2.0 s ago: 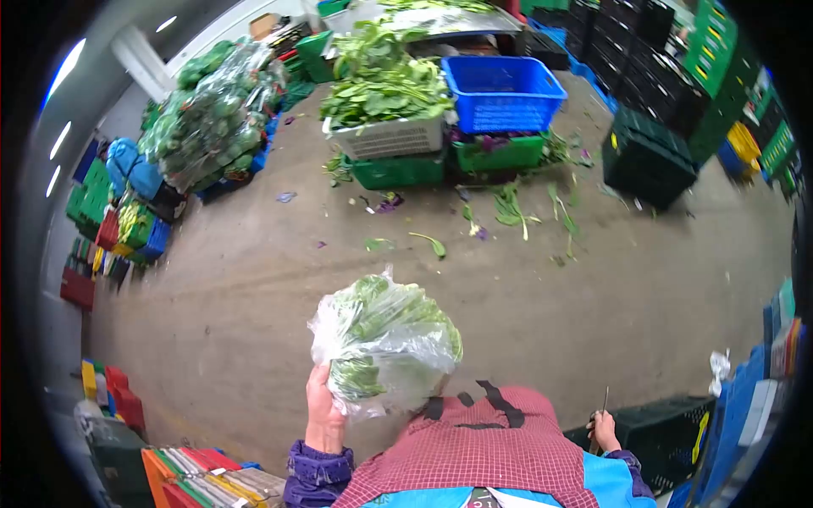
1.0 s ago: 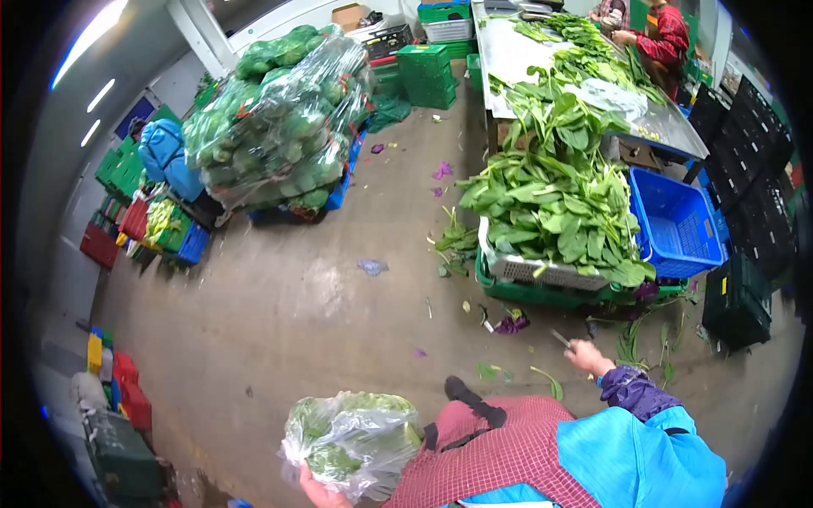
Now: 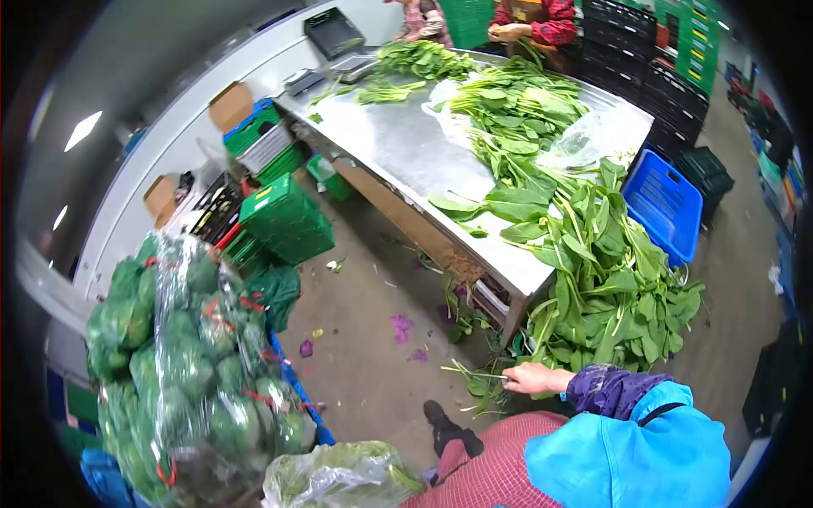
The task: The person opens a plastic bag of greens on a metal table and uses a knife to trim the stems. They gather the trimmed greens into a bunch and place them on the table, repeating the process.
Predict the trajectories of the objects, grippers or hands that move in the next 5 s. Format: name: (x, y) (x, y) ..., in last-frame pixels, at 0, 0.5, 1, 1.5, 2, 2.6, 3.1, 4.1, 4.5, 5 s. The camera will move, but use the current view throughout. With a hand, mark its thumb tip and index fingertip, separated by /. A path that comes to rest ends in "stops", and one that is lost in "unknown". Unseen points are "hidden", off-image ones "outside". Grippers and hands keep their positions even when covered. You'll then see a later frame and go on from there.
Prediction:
clear plastic bag of greens: (340, 478) (261, 215) (400, 118) (413, 137) (427, 153) (417, 146) (413, 128) (443, 157) (435, 155) (444, 167)
small curved knife: (495, 376) (435, 281) (423, 189) (408, 107) (456, 113) (400, 111) (415, 112) (444, 115) (375, 152) (396, 165)
left hand: (298, 503)/(287, 490) (216, 176)/(237, 171) (365, 76)/(371, 70) (331, 85)/(329, 80) (361, 108)/(370, 101) (350, 76)/(357, 64) (377, 40)/(383, 36) (410, 92)/(419, 80) (362, 126)/(376, 122) (377, 148)/(379, 147)
right hand: (506, 387)/(508, 382) (434, 296)/(439, 296) (417, 198)/(419, 201) (397, 116)/(409, 105) (438, 123)/(445, 128) (393, 114)/(408, 107) (399, 70)/(405, 65) (435, 120)/(444, 117) (368, 150)/(380, 155) (392, 165)/(397, 163)

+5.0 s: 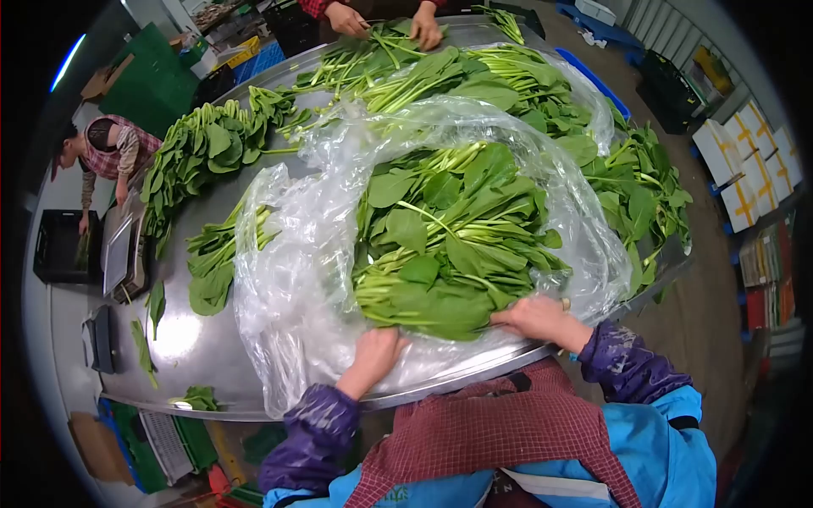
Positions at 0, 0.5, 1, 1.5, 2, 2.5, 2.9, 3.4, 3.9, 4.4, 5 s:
small curved knife: (506, 323) (537, 325) (495, 276) (422, 330) (447, 325) (423, 359) (423, 318) (539, 215) (482, 333) (491, 276) (471, 311)
bunch of trimmed greens: hidden hidden hidden (382, 326) (430, 343) (378, 378) (303, 373) (336, 373) (373, 371) (420, 377) (438, 337)
left hand: (404, 339)/(394, 333) (354, 340)/(355, 332) (330, 356)/(329, 342) (355, 324)/(363, 313) (432, 347)/(427, 337) (350, 374)/(343, 356) (261, 351)/(264, 356) (312, 335)/(322, 344) (384, 339)/(381, 333) (443, 360)/(440, 341) (469, 320)/(460, 304)
right hand: (504, 329)/(493, 319) (545, 338)/(536, 324) (481, 308)/(476, 293) (417, 338)/(412, 324) (464, 329)/(450, 311) (439, 382)/(425, 361) (430, 323)/(417, 285) (520, 234)/(521, 217) (487, 338)/(488, 321) (475, 324)/(485, 323) (502, 296)/(493, 277)

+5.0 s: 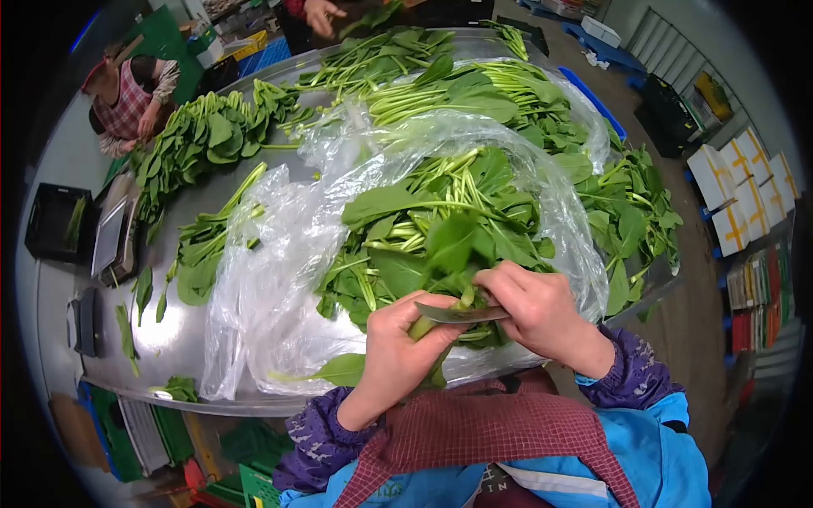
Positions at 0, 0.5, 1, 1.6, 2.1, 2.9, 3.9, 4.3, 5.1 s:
small curved knife: (462, 314) (561, 255) (523, 258) (495, 296) (542, 261) (481, 341) (494, 287) (494, 257) (493, 211)
bunch of trimmed greens: (429, 337) (328, 310) (398, 368) (440, 347) (439, 341) (328, 353) (440, 344) (389, 334) (371, 336)
left hand: (461, 322)/(453, 305) (243, 274)/(270, 259) (419, 321)/(416, 313) (483, 300)/(481, 289) (482, 302)/(476, 286) (299, 306)/(306, 309) (467, 320)/(463, 310) (377, 288)/(381, 289) (378, 292)/(378, 290)
right hand: (493, 300)/(486, 281) (558, 265)/(561, 251) (502, 294)/(511, 304) (517, 298)/(508, 274) (494, 304)/(500, 280) (482, 344)/(486, 336) (498, 292)/(490, 272) (473, 254)/(475, 242) (476, 245)/(483, 242)

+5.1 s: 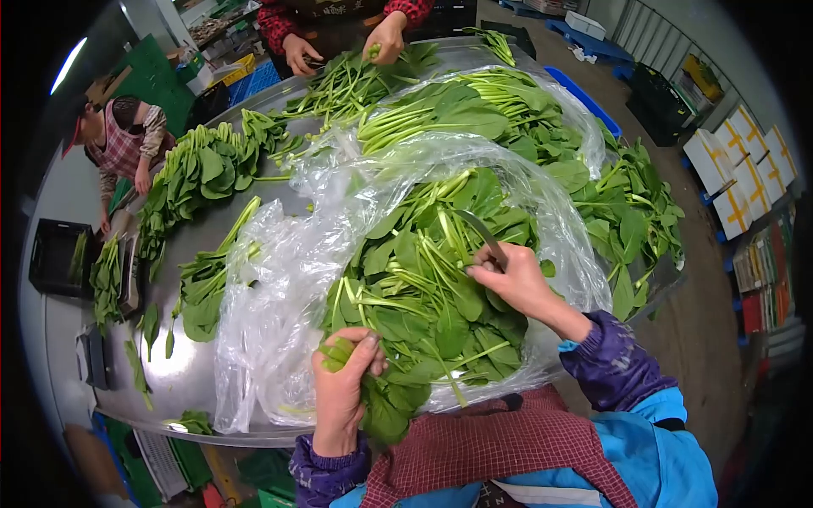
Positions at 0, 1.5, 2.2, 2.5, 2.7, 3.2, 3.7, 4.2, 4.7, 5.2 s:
small curved knife: (486, 239) (546, 197) (482, 300) (459, 316) (490, 261) (473, 250) (519, 278) (441, 322) (459, 302) (612, 188)
bunch of trimmed greens: (371, 378) (377, 373) (416, 344) (422, 360) (372, 377) (362, 384) (396, 359) (403, 365) (407, 367) (403, 383)
left hand: (374, 336)/(374, 333) (384, 347)/(379, 340) (432, 305)/(423, 293) (438, 329)/(430, 327) (373, 342)/(362, 335) (339, 335)/(335, 329) (401, 326)/(391, 317) (429, 338)/(412, 331) (435, 345)/(419, 337) (428, 372)/(421, 349)
right hand: (471, 275)/(479, 271) (537, 216)/(539, 208) (467, 336)/(475, 327) (482, 307)/(478, 298) (489, 279)/(487, 274) (459, 288)/(462, 283) (500, 341)/(491, 343) (459, 317)/(451, 302) (446, 337)/(447, 324) (586, 223)/(583, 199)

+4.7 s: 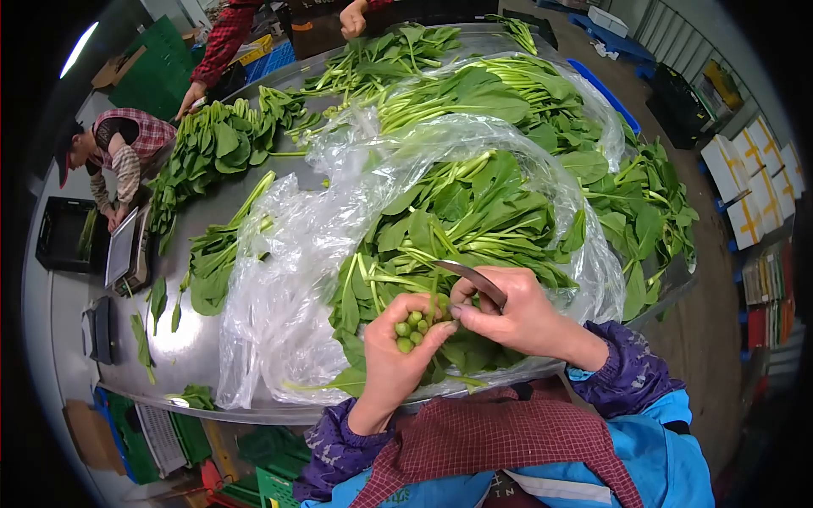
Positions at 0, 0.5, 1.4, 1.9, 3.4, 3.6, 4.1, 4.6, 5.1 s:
small curved knife: (476, 279) (635, 175) (469, 244) (474, 276) (426, 329) (415, 365) (415, 297) (448, 247) (469, 255)
bunch of trimmed greens: (419, 345) (414, 361) (371, 361) (415, 329) (376, 363) (379, 357) (390, 364) (337, 369) (390, 350)
left hand: (449, 324)/(433, 315) (441, 351)/(434, 326) (377, 325)/(367, 319) (419, 287)/(413, 273) (365, 322)/(355, 313) (378, 310)/(371, 302) (393, 343)/(385, 321) (292, 342)/(286, 332) (390, 303)/(378, 285)
right hand: (462, 315)/(463, 302) (608, 209)/(606, 184) (453, 283)/(459, 275) (462, 300)/(461, 287) (431, 332)/(416, 305) (430, 347)/(411, 324) (433, 301)/(420, 286) (458, 246)/(457, 237) (450, 294)/(452, 290)

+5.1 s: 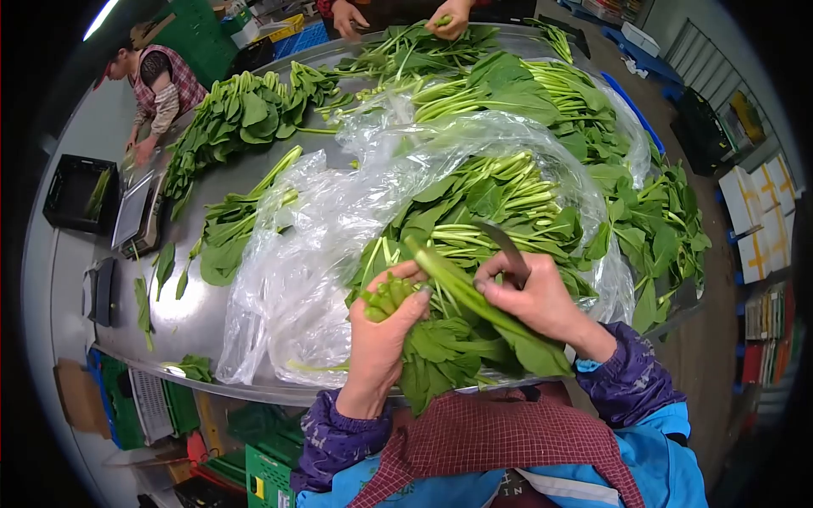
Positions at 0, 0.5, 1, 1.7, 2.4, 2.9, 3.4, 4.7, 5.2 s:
small curved knife: (507, 249) (471, 251) (425, 335) (470, 331) (629, 208) (609, 206) (549, 272) (454, 327) (464, 325)
bunch of trimmed greens: (419, 337) (432, 343) (311, 375) (283, 385) (319, 367) (362, 356) (490, 340) (332, 372) (411, 375)
left hand: (425, 288)/(413, 269) (436, 312)/(427, 289) (222, 342)/(223, 299) (218, 375)/(207, 363) (276, 345)/(265, 327) (371, 342)/(360, 328) (513, 335)/(513, 317) (326, 357)/(304, 312) (423, 387)/(439, 361)
right hand: (484, 286)/(485, 283) (489, 259)/(478, 245) (435, 346)/(437, 310) (479, 346)/(477, 318) (601, 234)/(605, 212) (573, 230)/(576, 222) (540, 284)/(536, 269) (472, 335)/(477, 327) (467, 336)/(468, 320)

